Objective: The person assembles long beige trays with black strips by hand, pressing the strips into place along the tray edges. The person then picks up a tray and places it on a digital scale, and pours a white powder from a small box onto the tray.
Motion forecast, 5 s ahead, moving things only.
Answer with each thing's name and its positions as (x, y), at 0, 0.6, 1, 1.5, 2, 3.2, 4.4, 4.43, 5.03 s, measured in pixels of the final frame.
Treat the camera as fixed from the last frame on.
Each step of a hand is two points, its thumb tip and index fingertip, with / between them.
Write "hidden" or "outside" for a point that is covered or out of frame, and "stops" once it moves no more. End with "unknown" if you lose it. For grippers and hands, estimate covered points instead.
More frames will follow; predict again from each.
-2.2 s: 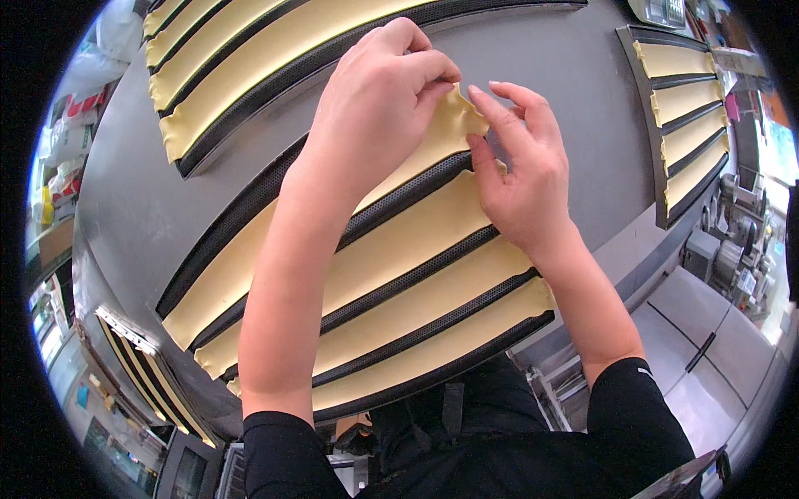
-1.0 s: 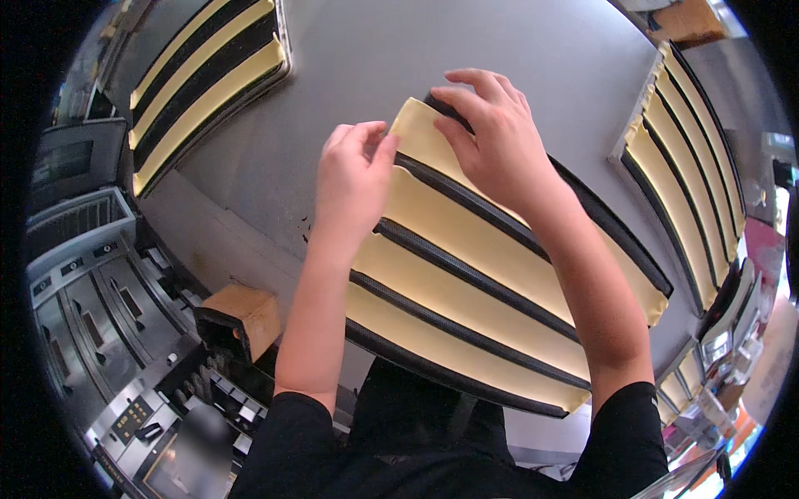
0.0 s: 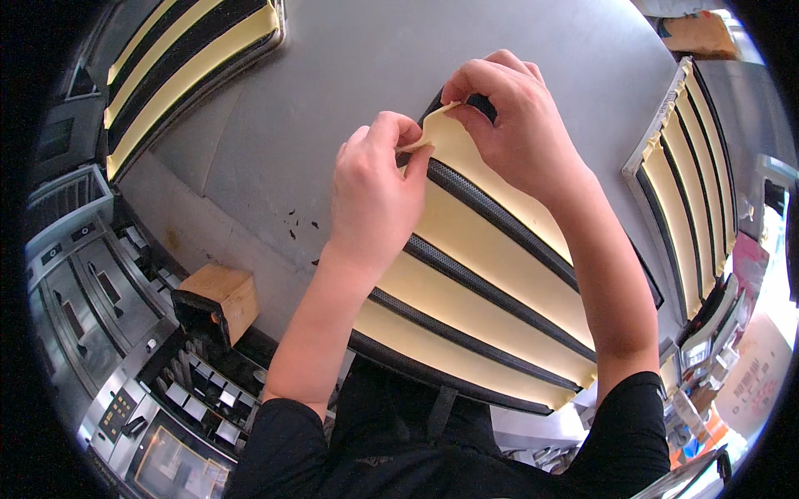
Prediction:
left hand: (423, 147)/(410, 134) (406, 132)/(396, 125) (417, 127)/(406, 121) (422, 120)/(407, 115) (421, 109)/(414, 114) (425, 149)/(437, 126) (435, 99)/(438, 97) (435, 99)/(439, 97) (425, 148)/(441, 110)
right hand: (459, 106)/(455, 101) (454, 106)/(446, 97) (435, 108)/(430, 103) (434, 107)/(428, 109) (458, 122)/(443, 105) (553, 300)/(557, 282) (559, 303)/(563, 290) (559, 304)/(563, 290) (552, 331)/(556, 318)

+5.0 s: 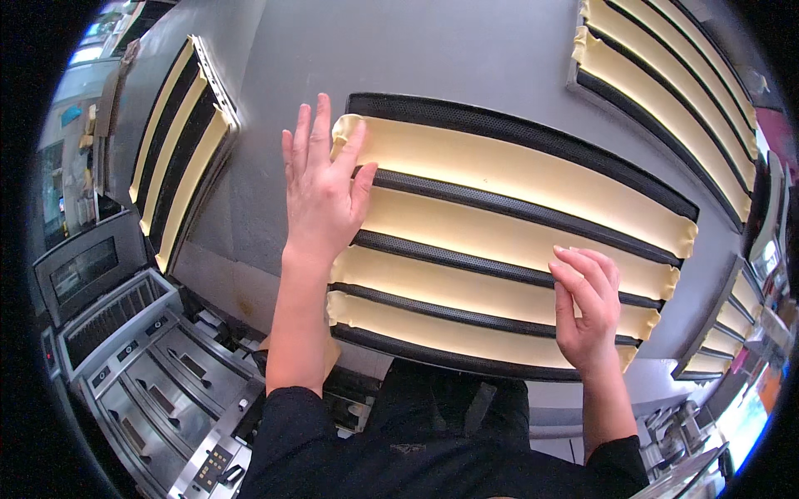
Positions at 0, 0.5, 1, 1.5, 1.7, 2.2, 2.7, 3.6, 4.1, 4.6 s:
black tray with three dough strips: (181, 150) (181, 150) (181, 150) (181, 150) (181, 150) (181, 150) (181, 150) (170, 160) (174, 216) (174, 278)
black tray with four dough strips: (724, 324) (724, 324) (724, 324) (724, 324) (726, 329) (717, 326) (710, 304) (697, 303) stops
left hand: (360, 161)/(360, 125) (469, 364)/(468, 363) (362, 320)/(371, 316) (425, 336)/(431, 328) (395, 339)/(400, 333) (362, 355)/(363, 359) (242, 243)/(251, 242) (172, 221)/(174, 208) (178, 278)/(175, 261) (223, 394)/(210, 369)
right hand: (564, 285)/(558, 270) (549, 382)/(542, 393) (568, 390)/(563, 389) (654, 355)/(649, 342) (679, 341)/(681, 333) (658, 334)/(661, 324) (646, 327)/(641, 315) (525, 388)/(526, 381) (534, 400)/(531, 394) (589, 427)/(585, 425)

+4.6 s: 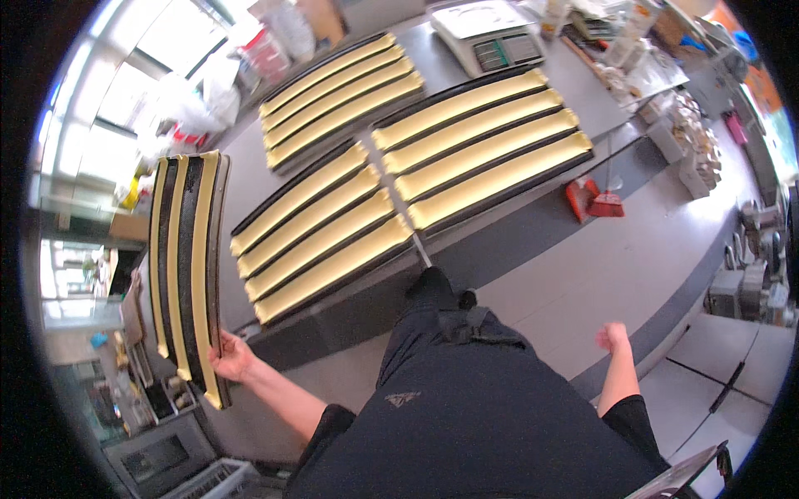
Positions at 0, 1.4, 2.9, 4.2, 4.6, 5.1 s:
black tray with three dough strips: (187, 268) (461, 6) (458, 23) (478, 23) (477, 28) (485, 20)
white carton with orange print: (557, 15) (557, 15) (557, 15) (582, 25) stops
left hand: (209, 346)/(203, 332) (429, 77)/(413, 64) (421, 74)/(417, 64) (443, 38)/(439, 33) (444, 42)/(444, 36) (451, 32)/(457, 39)
right hand: (605, 322)/(602, 325) (545, 19)/(528, 24) (555, 42)/(541, 40) (575, 23)/(589, 24) (579, 38)/(577, 45) (573, 42)/(563, 40)

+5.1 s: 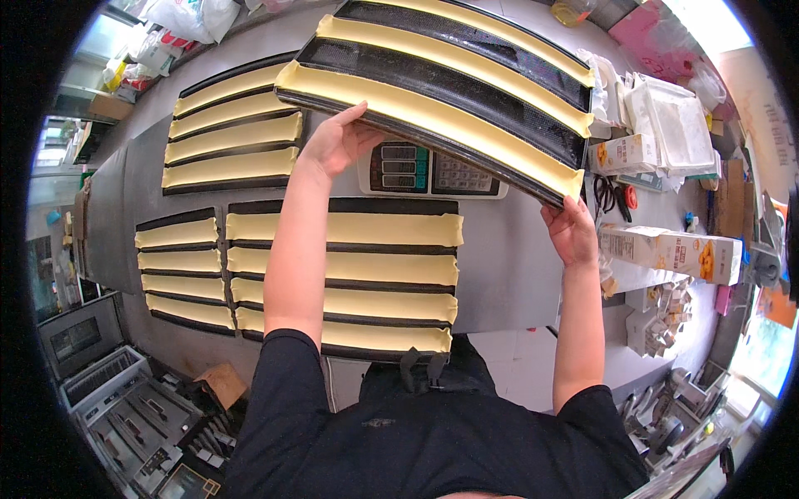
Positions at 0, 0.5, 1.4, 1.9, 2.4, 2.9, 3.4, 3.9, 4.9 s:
open white carton of yellow liquid: (627, 243) (627, 243) (627, 243) (627, 243) (628, 223) (635, 239) (618, 239) (601, 241) (576, 242)
white carton with orange print: (702, 257) (702, 257) (702, 257) (712, 260) (740, 296) (680, 260) (662, 275) stops
left hand: (361, 101)/(377, 108) (376, 111)/(389, 142) (492, 202)/(488, 184) (546, 303)/(568, 268) (632, 252)/(630, 219) (631, 254)/(631, 228) (619, 260)/(621, 230) (612, 268)/(605, 226) (598, 292)/(563, 258)
right hand: (568, 197)/(559, 178) (562, 198)/(555, 179) (571, 302)/(558, 310) (686, 249)/(713, 251) (695, 269)/(716, 267) (683, 278)/(677, 262) (609, 276)/(607, 272) (595, 254)/(607, 223) (562, 293)/(584, 252)

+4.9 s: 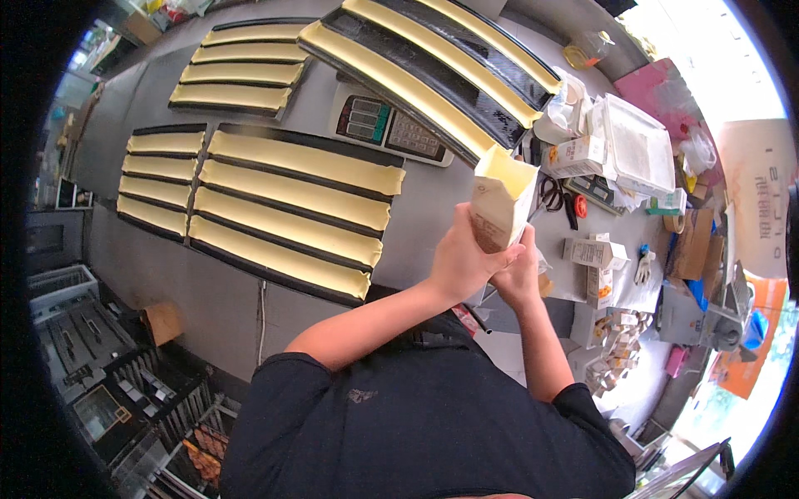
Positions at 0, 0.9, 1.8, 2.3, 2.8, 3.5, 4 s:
open white carton of yellow liquid: (501, 202) (516, 174) (515, 168) (513, 165) (509, 161) (504, 152) (503, 146)
left hand: (515, 248)/(484, 210) (425, 269)/(433, 248) (418, 273)/(428, 252) stops
right hand: (481, 250)/(510, 219) (518, 213)/(525, 185) (524, 207)/(528, 179) (525, 204)/(527, 176) (521, 200)/(524, 170) (515, 190)/(519, 159) (514, 181)/(517, 152)

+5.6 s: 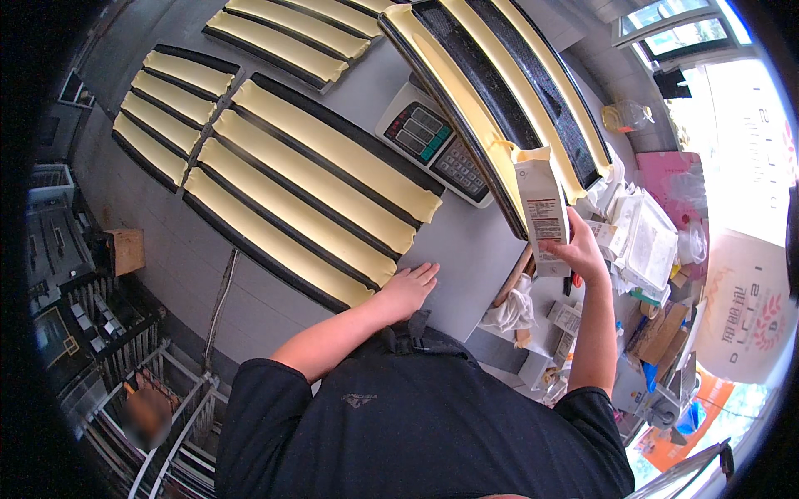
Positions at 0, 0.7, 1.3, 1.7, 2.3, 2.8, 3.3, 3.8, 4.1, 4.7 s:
open white carton of yellow liquid: (544, 208) (546, 210) (566, 205) (576, 209) (573, 203) (575, 201) (575, 199) (577, 196) stops
left hand: (414, 298)/(433, 278) (415, 297)/(432, 279) (466, 228)/(482, 193) (463, 210)/(472, 177) (433, 278)/(440, 251) stops
right hand: (544, 246)/(550, 215) (544, 247)/(551, 217) (551, 242)/(561, 211) (567, 235)/(578, 206) (567, 223)/(577, 204) (571, 222)/(580, 202) (573, 220)/(581, 202) (575, 218)/(584, 198) stops

